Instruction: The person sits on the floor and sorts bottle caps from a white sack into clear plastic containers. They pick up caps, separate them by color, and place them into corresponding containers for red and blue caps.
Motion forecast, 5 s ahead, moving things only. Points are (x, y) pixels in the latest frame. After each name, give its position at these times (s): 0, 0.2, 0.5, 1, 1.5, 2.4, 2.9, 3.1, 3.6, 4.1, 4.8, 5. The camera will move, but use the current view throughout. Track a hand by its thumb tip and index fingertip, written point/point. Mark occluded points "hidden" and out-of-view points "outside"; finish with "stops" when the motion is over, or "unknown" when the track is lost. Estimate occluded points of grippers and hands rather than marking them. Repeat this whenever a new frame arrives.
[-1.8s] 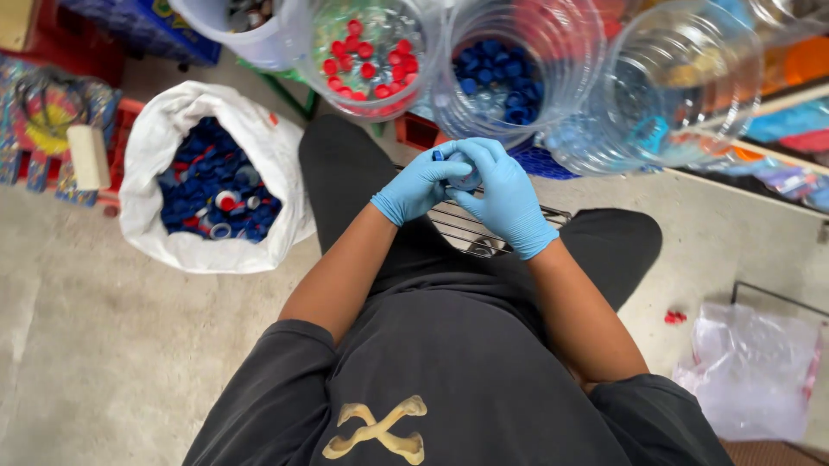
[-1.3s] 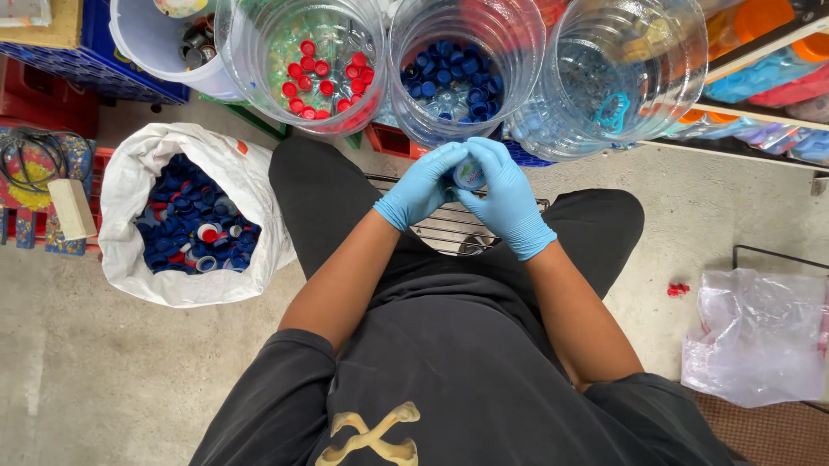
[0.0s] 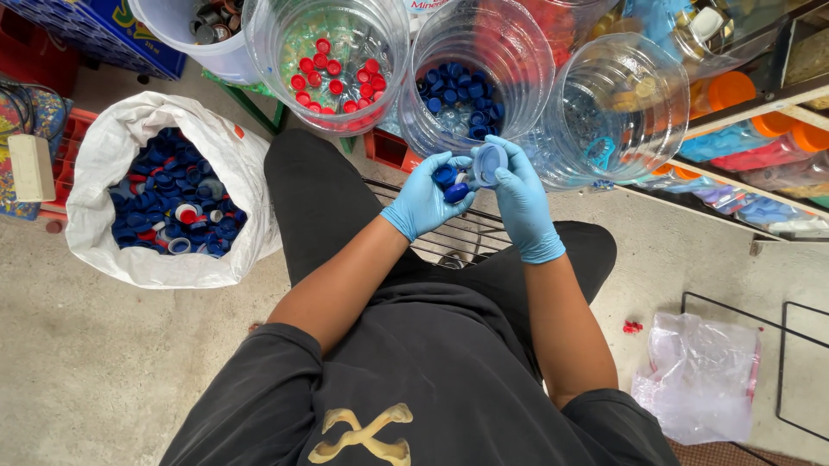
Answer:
large translucent light blue cap: (488, 164) (523, 135) outside hidden hidden hidden hidden hidden hidden hidden hidden hidden
dark blue bottle cap: (456, 193) (453, 192) (448, 190) (447, 189) (449, 184) (524, 83) (472, 102) stops
small white bottle cap: (461, 179) (457, 177) (452, 174) (450, 172) (451, 167) (442, 160) (446, 169) (453, 176) (576, 166) (435, 113) stops
dark blue bottle cap: (443, 176) (443, 175) (442, 174) (446, 168) (443, 162) (426, 162) (430, 166) (435, 173) (427, 179) (438, 191) (456, 184) (584, 132)
left hand: (452, 152)/(469, 160) (449, 152)/(467, 159) (447, 156)/(462, 158) (454, 174)/(461, 153) (457, 170)/(461, 152) (440, 166)/(444, 144) (447, 172)/(452, 147) (453, 180)/(460, 149) (448, 174)/(457, 182) (466, 196)/(455, 214) (454, 219)/(445, 223) (455, 213)/(436, 223)
right hand: (491, 166)/(488, 134) (518, 147)/(529, 101) (800, 102)/outside (782, 118)/outside (457, 201)/(466, 163) (534, 116)/(590, 71) (465, 183)/(467, 153) (456, 194)/(455, 162) (558, 168)/(590, 160) (458, 212)/(441, 178) (440, 196)/(443, 172) (570, 143)/(594, 109)

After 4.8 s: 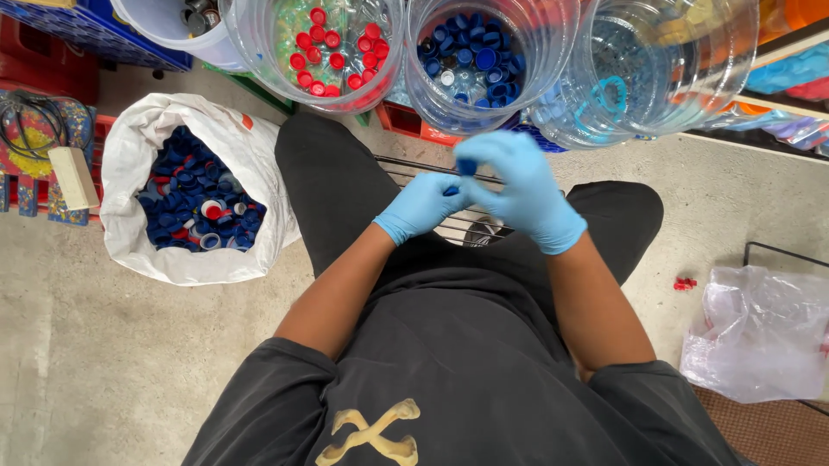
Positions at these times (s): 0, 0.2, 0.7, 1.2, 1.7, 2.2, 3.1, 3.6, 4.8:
dark blue bottle cap: (466, 166) (604, 105) hidden hidden hidden hidden hidden hidden hidden
dark blue bottle cap: (451, 190) (445, 189) (456, 174) (457, 165) (453, 153) (451, 151) (484, 163) (620, 87) hidden
red bottle cap: hidden hidden hidden hidden hidden (444, 160) (456, 174) (452, 171) (341, 43)
left hand: (472, 199)/(462, 204) (471, 193)/(451, 206) (453, 185)/(466, 183) (457, 176)/(469, 169) (461, 156)/(465, 164) (463, 160)/(450, 164) (467, 182)/(462, 170) (467, 180)/(455, 167) (375, 56)/(351, 10)
right hand: (450, 181)/(450, 155) (589, 118)/(615, 77) (464, 58)/(457, 52) (469, 71)/(472, 77) outside (447, 31)/(435, 25) (467, 174)/(470, 153) (596, 82)/(641, 55) (461, 181)/(452, 174)

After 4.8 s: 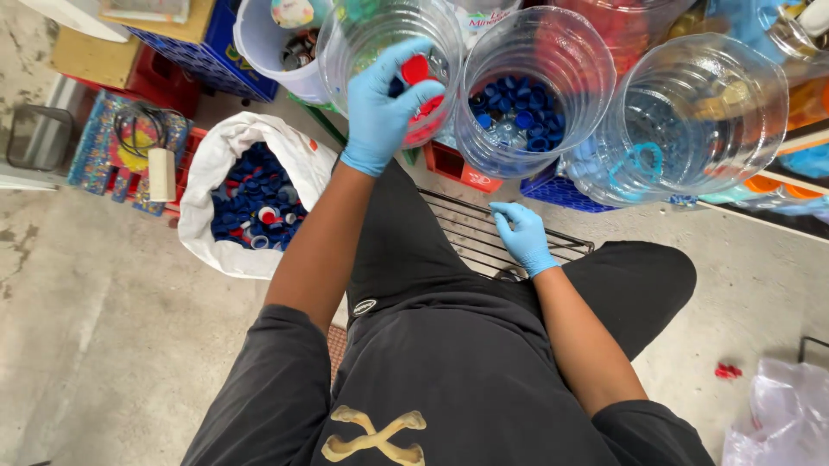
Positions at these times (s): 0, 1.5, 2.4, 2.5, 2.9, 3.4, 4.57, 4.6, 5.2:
small dark blue bottle cap: hidden (515, 178) (503, 201) (504, 202) (516, 194) hidden (513, 196) (513, 196) (505, 202)
left hand: (440, 84)/(427, 46) (516, 189)/(527, 171) (504, 217)/(506, 204) (506, 217)/(507, 207) (526, 204)/(513, 207) (521, 207)/(506, 216) (518, 192)/(515, 204) (518, 193)/(515, 205) (505, 193)/(508, 204)
right hand: (497, 213)/(489, 205) (532, 199)/(543, 177) (500, 205)/(510, 203) (501, 204)/(512, 204) (515, 194)/(516, 189) (497, 219)/(508, 203) (506, 195)/(516, 188) (506, 196)/(516, 188) (495, 207)/(511, 210)

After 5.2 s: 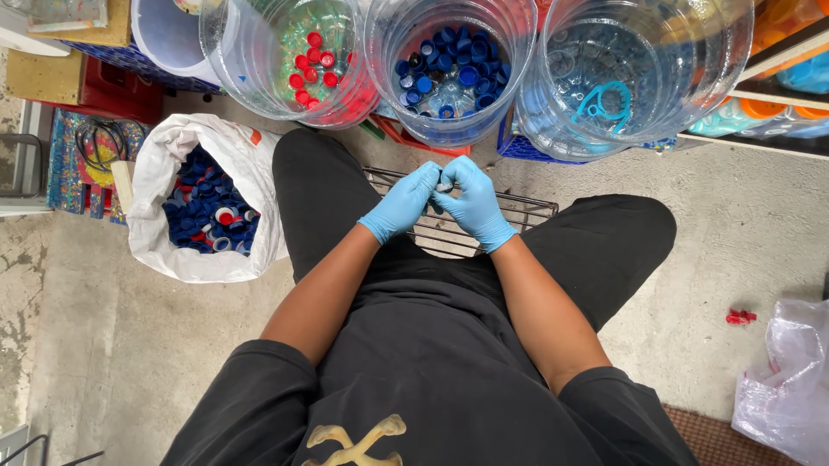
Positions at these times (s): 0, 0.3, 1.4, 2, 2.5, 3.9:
small dark blue bottle cap: (442, 179) (438, 172) (440, 163) (430, 161) (435, 156) (406, 146)
left hand: (440, 168)/(449, 179) (437, 163)/(450, 170) (448, 174)/(448, 151) (442, 168)/(438, 160) (450, 164)/(455, 151) (424, 154)/(414, 138)
right hand: (431, 185)/(446, 187) (429, 181)/(443, 182) (454, 153)/(454, 162) (443, 169)/(441, 162) (444, 165)/(444, 159) (462, 161)/(462, 149)

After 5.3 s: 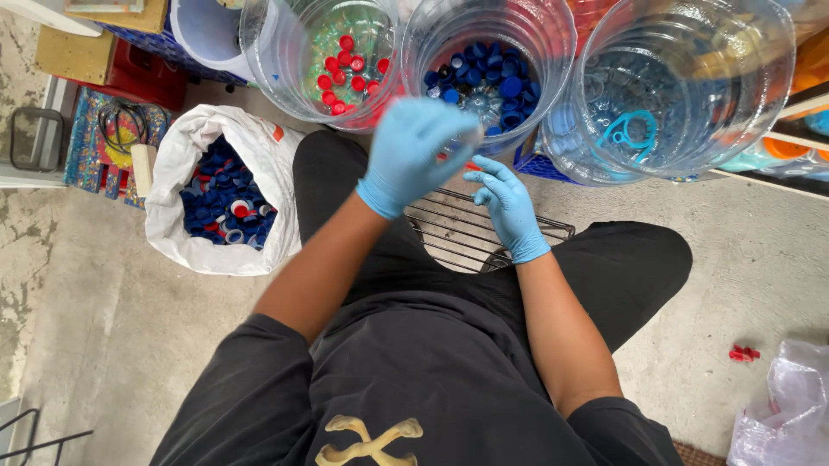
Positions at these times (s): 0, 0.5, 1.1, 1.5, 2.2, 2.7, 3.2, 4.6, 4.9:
right hand: (483, 174)/(475, 155) (486, 171)/(480, 156) (480, 182)/(474, 171) (467, 197)/(462, 187) (456, 205)/(453, 199) (464, 200)/(459, 196) (466, 198)/(460, 195) stops

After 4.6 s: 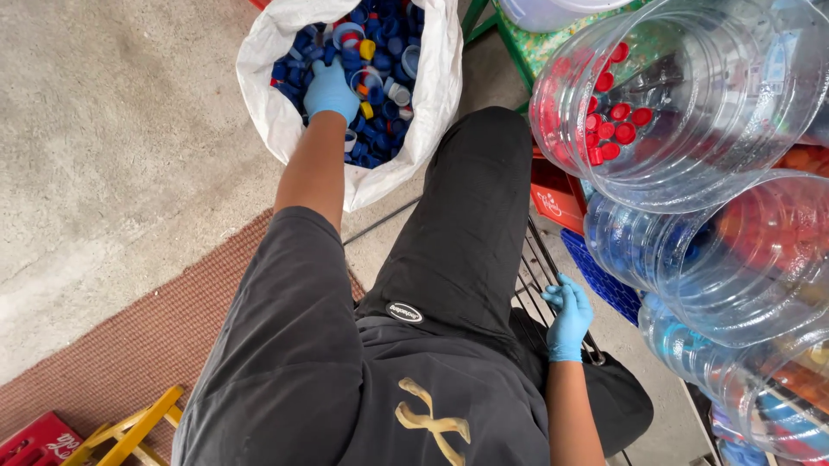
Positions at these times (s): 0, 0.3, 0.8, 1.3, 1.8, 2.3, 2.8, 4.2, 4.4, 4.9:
wide white bottle cap: hidden hidden (339, 69) (354, 77) (392, 80) stops
translucent blue lid with label: hidden hidden (340, 99) (375, 99) (374, 111) (374, 111) (374, 111) hidden hidden hidden
handful of pale bottle caps: hidden hidden (320, 62) (325, 62) (333, 63) (339, 66) (341, 66) (336, 80) hidden hidden
left hand: (350, 96)/(339, 63) (347, 103)/(349, 76) (348, 70)/(330, 54) (355, 75)/(338, 61) (355, 71)/(356, 65) (360, 80)/(358, 69) (359, 92)/(353, 68) (371, 109)/(377, 88) (400, 117)/(403, 87) (396, 116)/(398, 92)

